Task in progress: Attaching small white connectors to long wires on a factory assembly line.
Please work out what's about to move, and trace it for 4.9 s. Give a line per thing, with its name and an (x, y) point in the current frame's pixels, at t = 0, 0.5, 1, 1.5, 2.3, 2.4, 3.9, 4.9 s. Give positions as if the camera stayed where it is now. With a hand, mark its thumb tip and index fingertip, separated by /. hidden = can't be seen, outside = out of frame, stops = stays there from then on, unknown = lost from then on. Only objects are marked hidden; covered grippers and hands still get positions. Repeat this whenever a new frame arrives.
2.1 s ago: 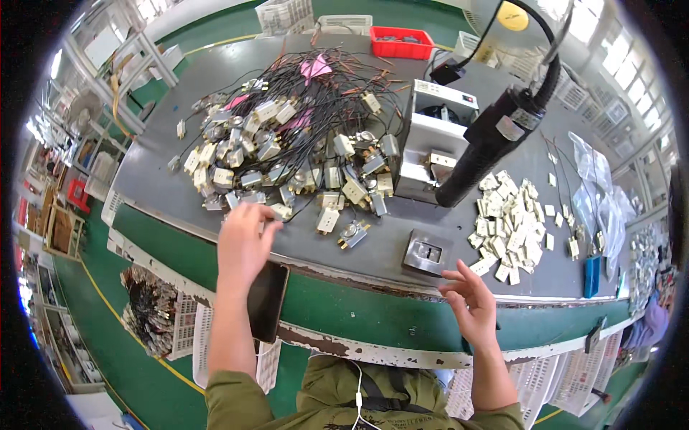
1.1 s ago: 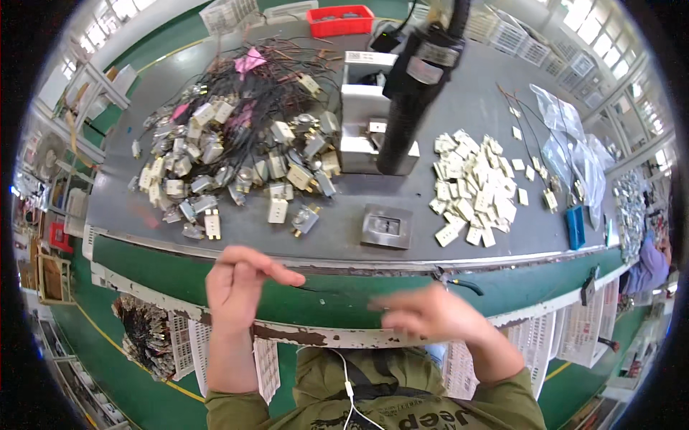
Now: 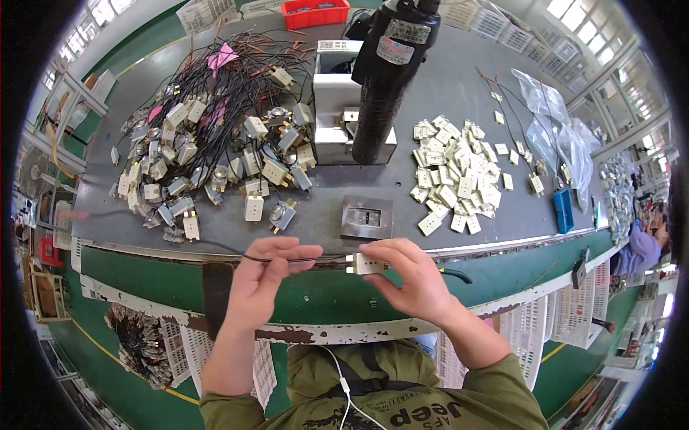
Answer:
white and metal thermostat with black wire: (366, 263) (346, 264) (341, 268) (125, 317) hidden hidden hidden hidden
white and metal thermostat with black wire: (181, 205) (181, 205) (181, 205) (181, 205) (181, 205) (181, 205) (416, 286) (415, 284)
left hand: (276, 258)/(288, 234) (339, 284)/(334, 251) (328, 280)/(326, 252) (133, 325)/(131, 321) (157, 257)/(140, 249) (179, 237)/(158, 223) (241, 286)/(206, 250) (235, 300)/(210, 261)
right hand: (373, 279)/(365, 247) (354, 280)/(345, 249) (357, 282)/(351, 254) (478, 195)/(496, 166) (440, 224)/(443, 198) (437, 224)/(440, 199) (398, 289)/(378, 265) (397, 283)/(380, 257)

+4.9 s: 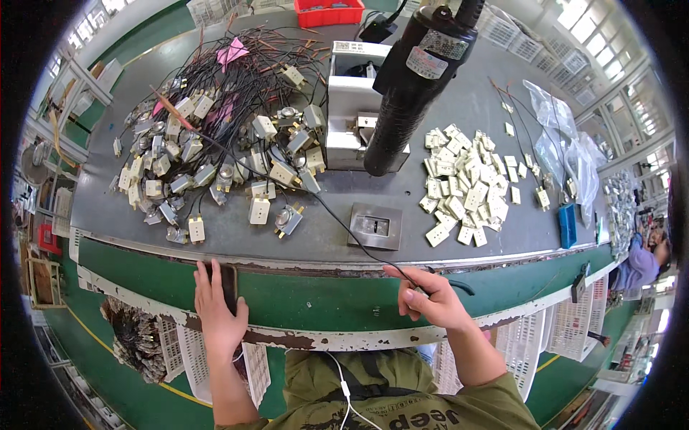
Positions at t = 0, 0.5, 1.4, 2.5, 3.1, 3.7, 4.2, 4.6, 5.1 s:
white and metal thermostat with black wire: (420, 295) (373, 314) (348, 290) hidden hidden hidden hidden hidden hidden
white and metal thermostat with black wire: (196, 229) (196, 229) (196, 229) (196, 229) (196, 229) (276, 282) (411, 337) (419, 342) (406, 278)
left hand: (235, 302)/(212, 261) (349, 318)/(343, 272) (348, 306)/(341, 259) (171, 349)/(174, 343) (207, 234)/(185, 218) (283, 285)/(260, 264) (232, 214)/(233, 200) (325, 324)/(342, 271) (167, 204)/(169, 171)
right hand: (403, 293)/(386, 267) (362, 296)/(358, 299) (362, 310)/(356, 277) (502, 212)/(519, 189) (431, 248)/(435, 220) (312, 304)/(297, 266) (399, 355)/(389, 314) (405, 364)/(390, 324) (395, 289)/(403, 259)

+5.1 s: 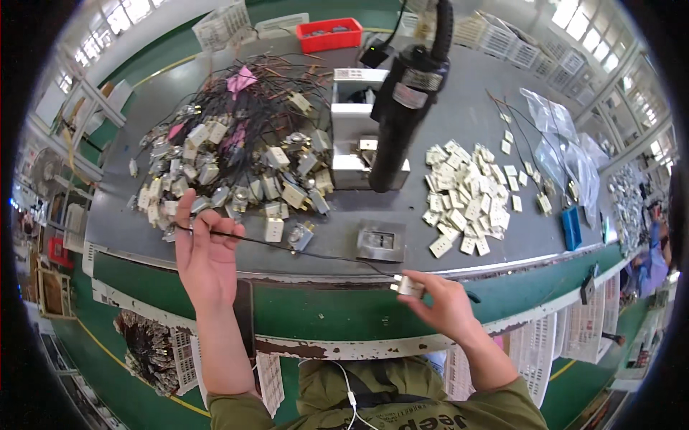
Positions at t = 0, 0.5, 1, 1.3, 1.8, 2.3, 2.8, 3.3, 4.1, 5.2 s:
white and metal thermostat with black wire: (409, 286) (390, 285) (365, 286) (359, 289) (355, 291) (134, 311) hidden hidden hidden hidden
white and metal thermostat with black wire: (209, 254) (209, 254) (209, 254) (209, 254) (209, 254) (209, 254) (209, 254) (246, 280) (427, 317) (385, 301)
left hand: (189, 222)/(190, 192) (295, 274)/(308, 252) (354, 304)/(350, 262) (350, 302)/(351, 263) (349, 304)/(350, 280) (133, 325)/(134, 318) (190, 351)/(191, 350) (245, 284)/(236, 260) (251, 316)/(220, 284) (279, 284)/(272, 258)
right hand: (401, 298)/(407, 270) (388, 300)/(387, 268) (366, 300)/(365, 266) (368, 305)/(358, 274) (366, 304)/(360, 277) (498, 211)/(512, 184) (483, 234)/(495, 205) (400, 296)/(385, 282) (417, 336)/(417, 304) (386, 317)/(372, 287)

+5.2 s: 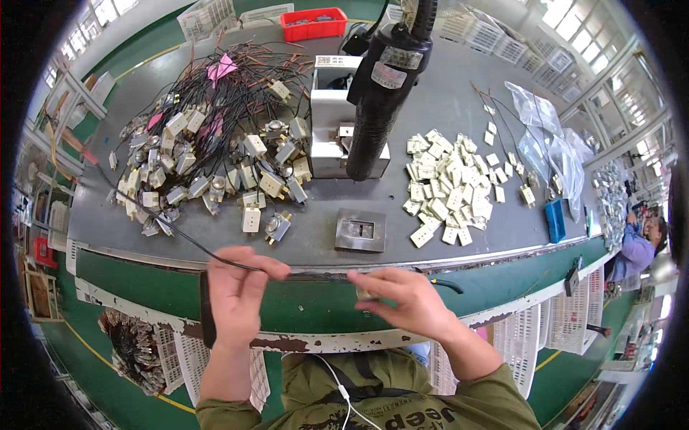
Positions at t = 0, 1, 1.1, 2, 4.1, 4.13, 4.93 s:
white and metal thermostat with black wire: (366, 292) (336, 282) (333, 280) (122, 301) hidden hidden hidden
white and metal thermostat with black wire: (251, 220) (251, 220) (251, 220) (251, 220) (379, 318) (381, 318) (420, 256)
left hand: (256, 275)/(248, 249) (329, 298)/(326, 259) (330, 296)/(325, 258) (122, 320)/(118, 310) (216, 230)/(232, 190) (216, 233)/(232, 193) (208, 270)/(194, 240)
right hand: (367, 309)/(352, 278) (348, 296)/(341, 267) (347, 296)/(339, 268) (472, 198)/(495, 172) (381, 328)/(361, 306) (383, 325)/(363, 302) (406, 261)/(402, 234)

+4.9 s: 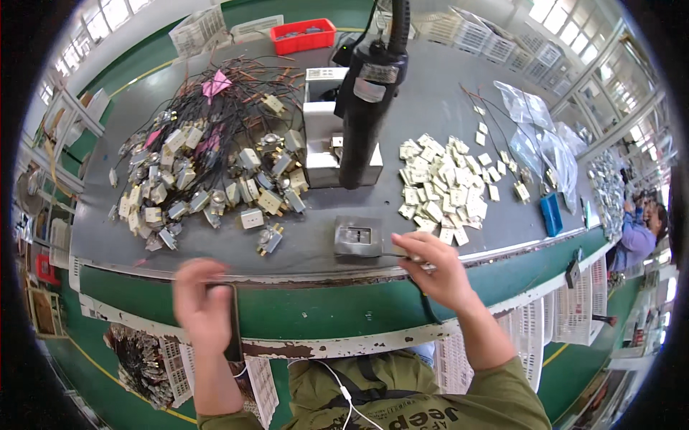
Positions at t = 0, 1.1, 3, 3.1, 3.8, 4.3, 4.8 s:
white and metal thermostat with black wire: (418, 258) (380, 270) hidden hidden hidden hidden hidden
white and metal thermostat with black wire: (252, 219) (252, 219) (252, 219) (252, 219) (252, 219) (308, 261) (386, 312)
left hand: (213, 280)/(199, 252) (206, 261)/(210, 217) (197, 375)/(201, 370) (202, 375)/(206, 371) (232, 217)/(230, 202) (306, 331)/(311, 328) (239, 244)/(251, 231)
right hand: (404, 264)/(398, 237) (391, 260)/(363, 249) (468, 208)/(483, 183) (466, 209)/(479, 183) (402, 255)/(402, 226) (332, 359)/(309, 307) (377, 328)/(367, 293)

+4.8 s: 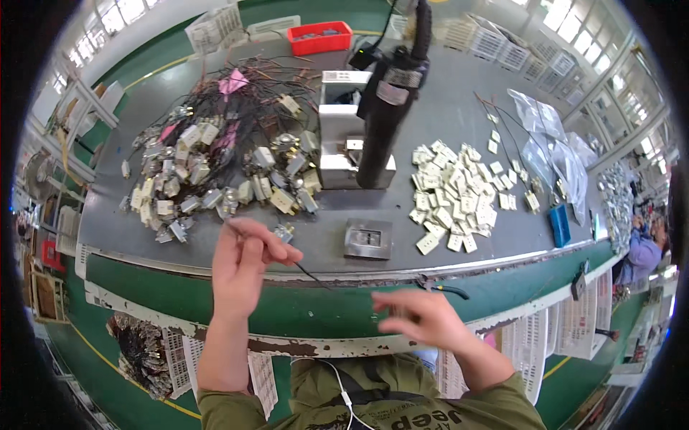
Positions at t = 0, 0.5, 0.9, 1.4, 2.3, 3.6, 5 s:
white and metal thermostat with black wire: (392, 314) (367, 300) (384, 282) (355, 283) (342, 298) hidden hidden
white and metal thermostat with black wire: (282, 233) (282, 233) (282, 233) (282, 233) (282, 233) (282, 233) (411, 346)
left hand: (251, 240)/(263, 228) (297, 273)/(300, 253) (236, 230)/(249, 217) (346, 298)/(338, 256) (335, 311)/(327, 283) (139, 306)/(130, 298) (255, 216)/(267, 204)
right hand: (382, 330)/(374, 295) (368, 316)/(353, 284) (391, 292)/(379, 267) (359, 299)/(354, 268) (359, 314)/(352, 282) (445, 245)/(449, 216) (403, 357)/(398, 328)

